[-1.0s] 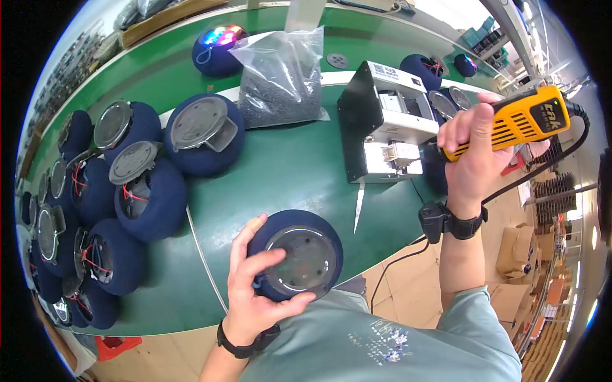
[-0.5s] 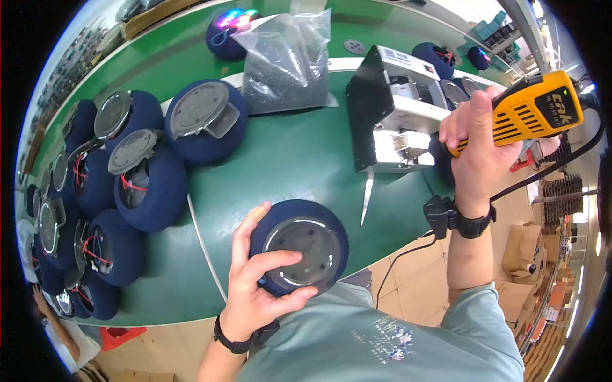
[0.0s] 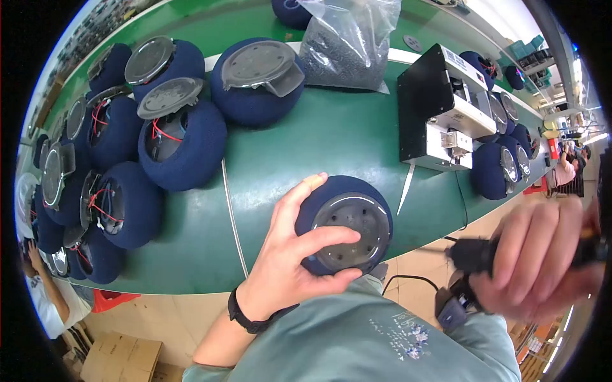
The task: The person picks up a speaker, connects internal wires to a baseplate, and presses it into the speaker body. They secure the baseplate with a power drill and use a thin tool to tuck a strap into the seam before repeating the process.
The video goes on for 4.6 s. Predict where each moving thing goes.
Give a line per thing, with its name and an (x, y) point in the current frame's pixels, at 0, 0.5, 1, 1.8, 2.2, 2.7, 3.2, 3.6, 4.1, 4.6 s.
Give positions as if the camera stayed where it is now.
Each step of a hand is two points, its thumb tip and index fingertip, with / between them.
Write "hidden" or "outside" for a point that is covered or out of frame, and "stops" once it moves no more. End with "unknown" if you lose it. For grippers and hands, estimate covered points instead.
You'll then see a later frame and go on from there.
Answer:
round navy fabric speaker with clear baseplate: (344, 225) (343, 224) (341, 225) (337, 239) (344, 232) (342, 228) (278, 229) (293, 244) (299, 255) (293, 253)
yellow and black electric screwdriver: (545, 254) (487, 315) (446, 339) (584, 157) (544, 86) stops
left hand: (347, 273)/(353, 237) (345, 273)/(353, 237) (343, 271)/(353, 238) (334, 278)/(310, 221) (295, 251)/(295, 243) (271, 257)/(260, 234) (256, 280)/(225, 250) (257, 285)/(249, 276) (260, 297)/(252, 294) (261, 290)/(246, 294)

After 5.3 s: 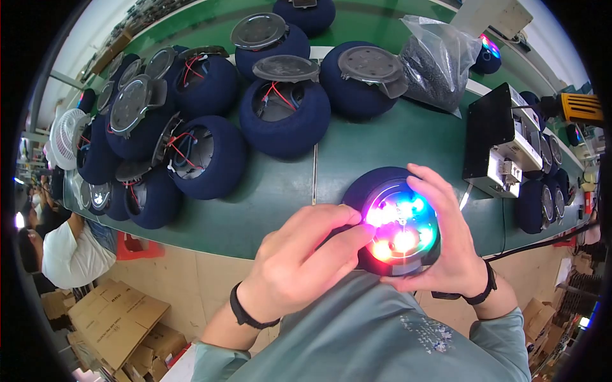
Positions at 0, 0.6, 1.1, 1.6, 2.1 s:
round navy fabric speaker with clear baseplate: (391, 221) (393, 215) (398, 213) (402, 212) (451, 102)
left hand: (348, 238)/(359, 228) (369, 246)/(376, 205) (365, 235)/(374, 221) (366, 235)/(375, 217) (317, 233)/(302, 210)
right hand: (392, 275)/(412, 180) (395, 265)/(415, 178) (402, 265)/(413, 176) (409, 262)/(413, 168) (435, 193)/(478, 44)

